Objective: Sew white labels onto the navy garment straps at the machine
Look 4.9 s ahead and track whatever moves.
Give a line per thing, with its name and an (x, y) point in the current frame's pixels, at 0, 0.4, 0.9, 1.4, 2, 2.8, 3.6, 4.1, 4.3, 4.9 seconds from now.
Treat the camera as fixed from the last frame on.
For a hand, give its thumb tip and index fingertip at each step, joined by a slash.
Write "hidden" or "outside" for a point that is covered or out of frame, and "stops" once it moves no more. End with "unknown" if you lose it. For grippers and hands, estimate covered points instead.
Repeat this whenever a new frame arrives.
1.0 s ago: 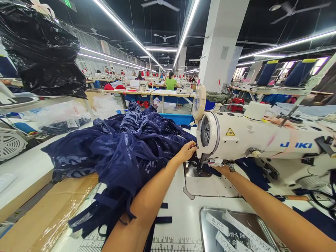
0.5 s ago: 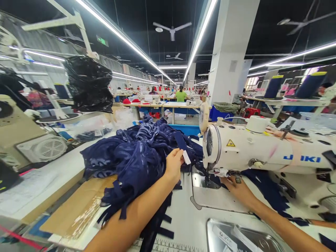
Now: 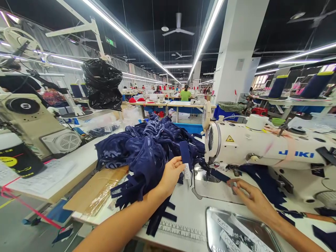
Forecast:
navy fabric strap piece: (185, 154) (218, 189) (213, 184) (206, 181) (203, 180) stops
white garment label: (187, 172) (204, 186) hidden hidden hidden hidden hidden hidden hidden hidden
small metal thread snips: (234, 187) (246, 192) (215, 181) (213, 183) (211, 182) (209, 183) (209, 185) stops
left hand: (188, 165)/(188, 158) (205, 185)/(214, 176) (205, 182)/(212, 175) (200, 181)/(199, 185) (194, 189)/(201, 188) (193, 191)/(200, 190) (195, 191)/(200, 189) stops
right hand: (233, 187)/(236, 195) (247, 192)/(248, 200) (220, 184)/(228, 192) (214, 184)/(212, 189) (205, 179)/(203, 180) (205, 180)/(200, 176) (206, 183)/(200, 180) (204, 180)/(200, 176) (206, 183)/(199, 177) (206, 183)/(199, 177)

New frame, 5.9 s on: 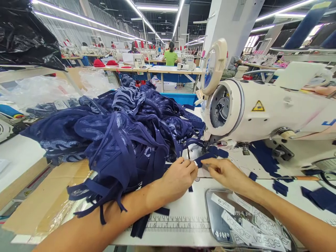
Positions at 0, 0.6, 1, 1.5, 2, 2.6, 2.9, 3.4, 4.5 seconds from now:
navy fabric strap piece: (204, 160) (211, 161) (212, 158) (190, 151) (187, 152) (184, 152) (183, 152) (181, 152) (184, 155)
small metal thread snips: (209, 167) (235, 159) stops
wooden-handled awl: (301, 178) (301, 178) (300, 171) (276, 180) (187, 164) (186, 163) stops
left hand: (190, 176)/(196, 171) (194, 164)/(197, 172) (200, 162)/(201, 166) (183, 160)/(183, 162) (178, 162)/(180, 165) (178, 162)/(179, 166) (179, 162)/(179, 166) (178, 162)/(179, 165) (181, 163)/(181, 168)
right hand: (210, 166)/(201, 164) (270, 206)/(253, 204) (304, 179)/(294, 178) (283, 198)/(267, 182) (200, 173)/(181, 161) (198, 173)/(181, 161) (199, 173)/(181, 160) (197, 171)/(179, 159) (193, 171)/(178, 157)

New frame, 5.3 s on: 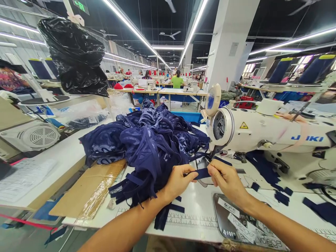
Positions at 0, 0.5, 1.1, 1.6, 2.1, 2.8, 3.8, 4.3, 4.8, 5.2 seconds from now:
navy fabric strap piece: (202, 174) (198, 157) (193, 154) (222, 183) (223, 180) (224, 176) (228, 176) (226, 174) (230, 167) (230, 167)
white garment label: hidden hidden hidden (202, 174) (209, 176) (209, 173) (213, 176) (204, 169) (214, 178) (232, 181)
wooden-handled awl: (210, 162) hidden hidden (267, 180) stops
left hand: (197, 173)/(197, 178) (190, 162)/(189, 166) (190, 160)/(190, 166) (202, 179)/(209, 178) (206, 174)/(206, 173) (211, 175)/(210, 174) (216, 174)/(214, 181) (207, 171)/(203, 177) (221, 179)/(215, 183) (213, 168)/(210, 163)

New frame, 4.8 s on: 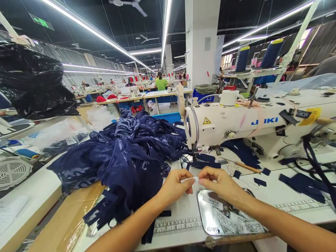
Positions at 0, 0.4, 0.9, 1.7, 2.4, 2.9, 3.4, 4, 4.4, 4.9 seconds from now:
navy fabric strap piece: (206, 165) (206, 165) (193, 164) (176, 167) (178, 171) (183, 177) (187, 179) (192, 175) (196, 172) (197, 172)
white garment label: (192, 180) (211, 178) (209, 190) (175, 178) (180, 178) hidden hidden (189, 180) (194, 177) (194, 173)
left hand: (197, 180)/(194, 185) (195, 168)/(192, 164) (187, 170)/(187, 176) (181, 174)/(178, 178) (182, 177)/(179, 181) (181, 181)/(180, 185) (186, 186)/(183, 188) (188, 180)/(186, 183) (192, 177)/(191, 181) (192, 175)/(191, 176)
right hand: (200, 179)/(201, 182) (219, 178)/(222, 182) (212, 183)/(217, 189) (180, 172)/(183, 176) (186, 175)/(185, 180) (188, 178)/(181, 176) (189, 184)/(189, 188) (195, 181)/(197, 182) (199, 177)/(200, 179) (203, 178)/(199, 181)

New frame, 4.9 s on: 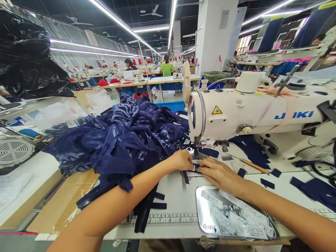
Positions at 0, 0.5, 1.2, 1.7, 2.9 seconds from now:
navy fabric strap piece: (197, 167) (196, 167) (198, 159) (198, 153) (198, 152)
left hand: (191, 168)/(190, 170) (190, 175)/(195, 173) (185, 172)/(197, 167) (185, 167)/(198, 159) (181, 158)/(196, 152)
right hand: (203, 174)/(198, 176) (205, 174)/(198, 176) (206, 167)/(199, 168) (213, 159)/(200, 158) (206, 158)/(199, 152)

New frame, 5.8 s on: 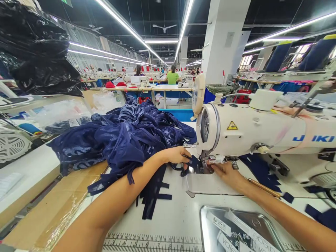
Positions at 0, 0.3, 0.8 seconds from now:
right hand: (213, 166)/(206, 166) (211, 172)/(204, 171) (203, 175)/(197, 172)

